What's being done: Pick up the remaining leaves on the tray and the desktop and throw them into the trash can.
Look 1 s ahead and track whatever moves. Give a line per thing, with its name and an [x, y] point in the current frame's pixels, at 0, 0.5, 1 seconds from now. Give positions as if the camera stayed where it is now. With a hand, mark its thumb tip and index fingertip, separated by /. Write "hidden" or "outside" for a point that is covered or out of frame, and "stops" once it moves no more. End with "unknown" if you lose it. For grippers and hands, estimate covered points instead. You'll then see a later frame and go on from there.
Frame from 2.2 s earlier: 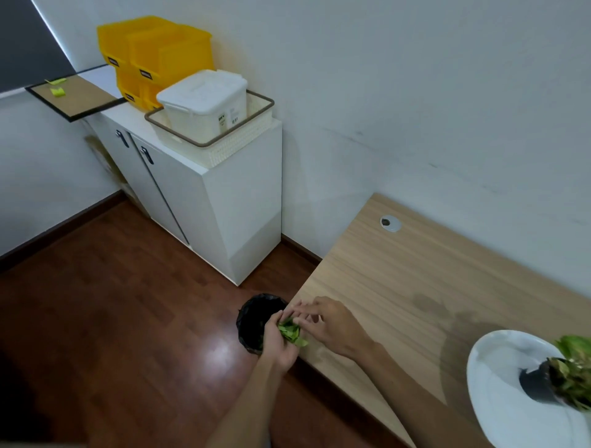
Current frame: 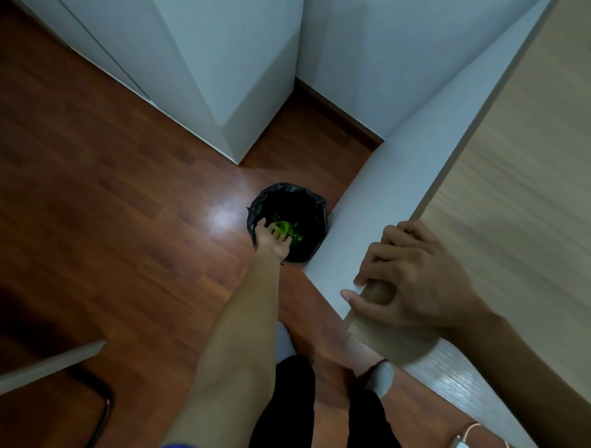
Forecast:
right hand: [340, 288]/[358, 279] [341, 287]/[360, 276] [357, 270]/[341, 243]

